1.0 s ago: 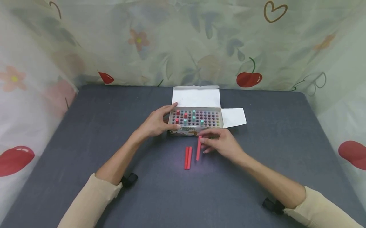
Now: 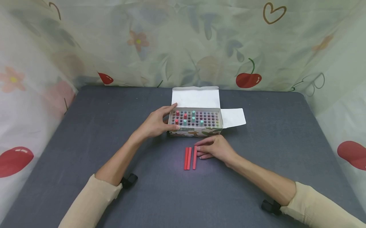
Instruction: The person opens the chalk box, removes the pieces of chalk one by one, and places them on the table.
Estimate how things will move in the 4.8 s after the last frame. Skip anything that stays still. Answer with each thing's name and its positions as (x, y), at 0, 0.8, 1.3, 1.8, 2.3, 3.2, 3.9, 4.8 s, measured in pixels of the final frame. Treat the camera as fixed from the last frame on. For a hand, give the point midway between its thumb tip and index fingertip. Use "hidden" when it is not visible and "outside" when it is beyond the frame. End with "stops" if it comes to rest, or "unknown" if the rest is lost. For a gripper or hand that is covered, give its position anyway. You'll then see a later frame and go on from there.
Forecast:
right hand: (196, 146) (195, 147) (195, 145) (197, 135) (201, 125) (201, 121) stops

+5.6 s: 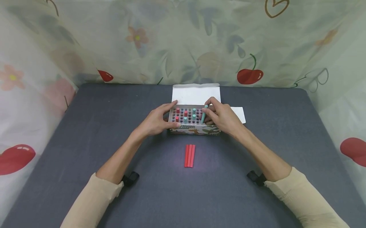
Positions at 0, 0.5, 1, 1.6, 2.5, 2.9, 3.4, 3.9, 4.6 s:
teal chalk stick: (204, 114) (205, 113) (207, 114) (207, 130) (201, 147) (199, 151) (197, 155) (196, 157) (195, 157)
right hand: (202, 111) (204, 108) (206, 108) (206, 121) (200, 137) (199, 141) (198, 144) stops

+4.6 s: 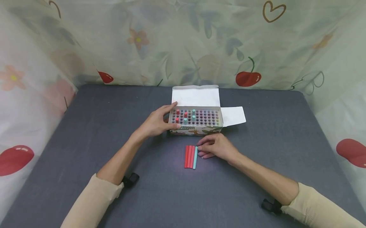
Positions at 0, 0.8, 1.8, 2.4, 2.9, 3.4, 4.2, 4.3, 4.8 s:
right hand: (198, 146) (197, 137) (199, 116) (197, 109) (194, 110) stops

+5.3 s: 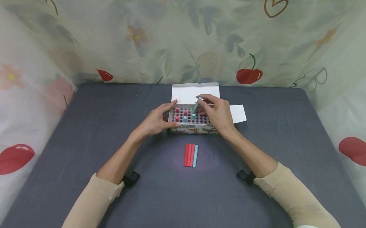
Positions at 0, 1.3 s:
teal chalk stick: (197, 105) (207, 122)
right hand: (196, 101) (206, 112)

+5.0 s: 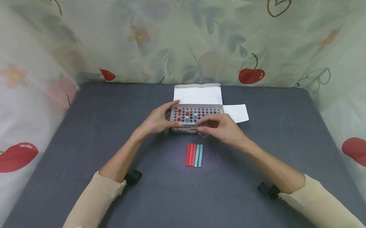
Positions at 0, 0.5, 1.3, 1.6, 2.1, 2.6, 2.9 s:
right hand: (197, 128) (197, 116) (196, 115) (195, 117) (194, 117) (195, 116) (196, 113)

